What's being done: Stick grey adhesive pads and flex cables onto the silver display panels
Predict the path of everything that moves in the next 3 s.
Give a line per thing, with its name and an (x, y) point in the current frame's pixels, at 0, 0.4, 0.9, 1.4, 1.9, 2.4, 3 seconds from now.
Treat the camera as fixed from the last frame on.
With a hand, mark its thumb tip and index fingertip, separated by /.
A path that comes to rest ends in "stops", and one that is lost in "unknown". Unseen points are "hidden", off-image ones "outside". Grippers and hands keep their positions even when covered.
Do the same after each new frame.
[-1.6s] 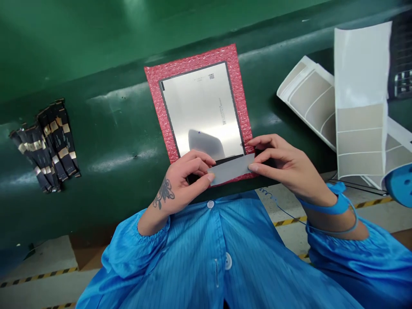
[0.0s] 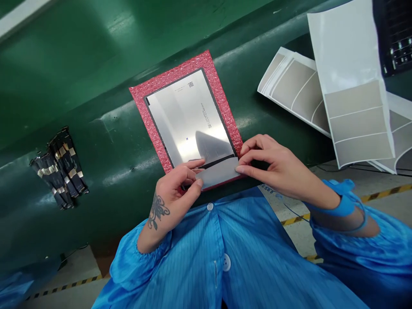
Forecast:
left hand: (201, 179)/(198, 192) (202, 176)/(200, 185) stops

